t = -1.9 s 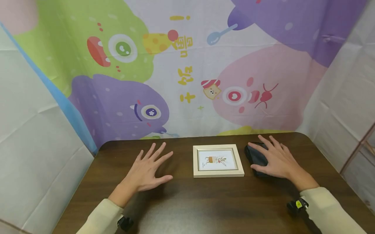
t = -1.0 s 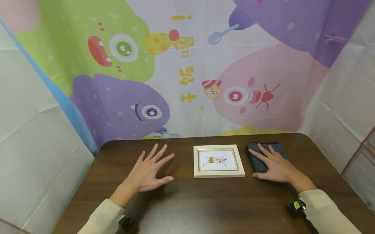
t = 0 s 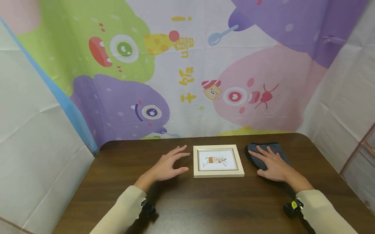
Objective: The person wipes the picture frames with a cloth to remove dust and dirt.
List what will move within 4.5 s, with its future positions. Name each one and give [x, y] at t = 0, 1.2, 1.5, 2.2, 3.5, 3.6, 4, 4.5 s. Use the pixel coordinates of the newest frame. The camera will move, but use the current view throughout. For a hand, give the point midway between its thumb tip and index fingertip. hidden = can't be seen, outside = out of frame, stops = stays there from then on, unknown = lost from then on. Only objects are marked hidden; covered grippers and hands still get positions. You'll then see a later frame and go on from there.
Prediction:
dark blue-gray folded cloth: [267, 155] [267, 155] [267, 155] [264, 152] [262, 143] [262, 143] [257, 142] [251, 145]
left hand: [187, 158] [194, 160] [195, 161] unknown
right hand: [248, 159] [249, 159] [249, 159] [252, 154] [256, 140] [255, 139] [251, 138] [245, 140]

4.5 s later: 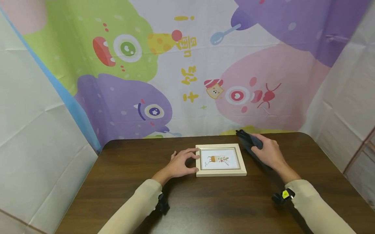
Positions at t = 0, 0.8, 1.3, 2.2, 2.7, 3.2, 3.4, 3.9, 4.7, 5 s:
dark blue-gray folded cloth: [253, 144] [244, 151] [243, 151] [244, 157] [244, 164] [244, 167] [244, 167] [243, 162] [239, 151] [240, 149]
right hand: [248, 139] [236, 146] [235, 147] [238, 156] [239, 165] [239, 169] [239, 168] [237, 162] [234, 149] [233, 147]

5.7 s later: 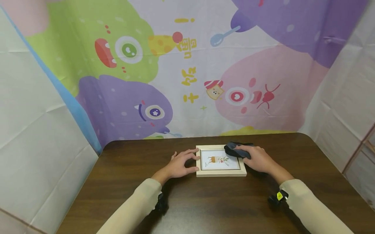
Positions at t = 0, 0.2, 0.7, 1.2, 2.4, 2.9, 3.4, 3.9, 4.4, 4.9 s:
dark blue-gray folded cloth: [240, 151] [241, 155] [244, 165] [244, 167] [240, 150] [245, 144] [246, 144] [246, 150] [245, 151] [247, 154]
right hand: [234, 151] [235, 155] [237, 167] [238, 170] [233, 150] [237, 142] [240, 138] [241, 140] [241, 141] [243, 145]

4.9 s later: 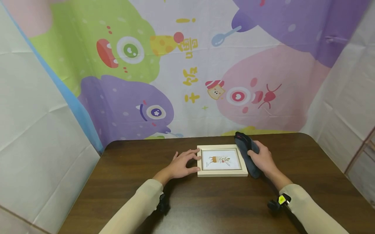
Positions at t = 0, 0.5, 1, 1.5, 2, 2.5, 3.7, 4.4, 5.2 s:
dark blue-gray folded cloth: [248, 154] [250, 160] [252, 167] [252, 167] [251, 162] [248, 156] [248, 156] [252, 166] [251, 167]
right hand: [244, 145] [247, 151] [248, 157] [248, 157] [247, 152] [244, 146] [245, 147] [247, 156] [247, 155]

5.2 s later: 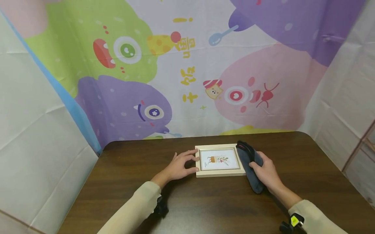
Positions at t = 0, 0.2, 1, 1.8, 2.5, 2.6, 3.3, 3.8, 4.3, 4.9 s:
dark blue-gray folded cloth: [250, 166] [250, 166] [247, 160] [247, 152] [248, 142] [246, 142] [236, 143] stops
right hand: [245, 155] [245, 155] [243, 149] [243, 141] [244, 132] [243, 132] [230, 138] stops

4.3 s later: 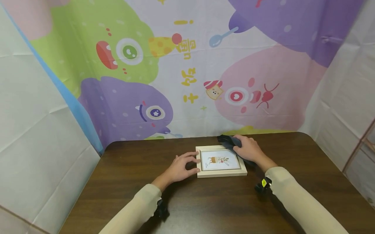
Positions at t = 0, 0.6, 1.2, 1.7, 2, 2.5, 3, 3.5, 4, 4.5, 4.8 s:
dark blue-gray folded cloth: [235, 144] [235, 144] [228, 144] [216, 144] [211, 145] [203, 146] [204, 146] [209, 146] [220, 144] [232, 144] [233, 144]
right hand: [229, 140] [229, 140] [222, 139] [211, 140] [205, 140] [199, 140] [199, 141] [204, 141] [216, 139] [226, 138] [226, 138]

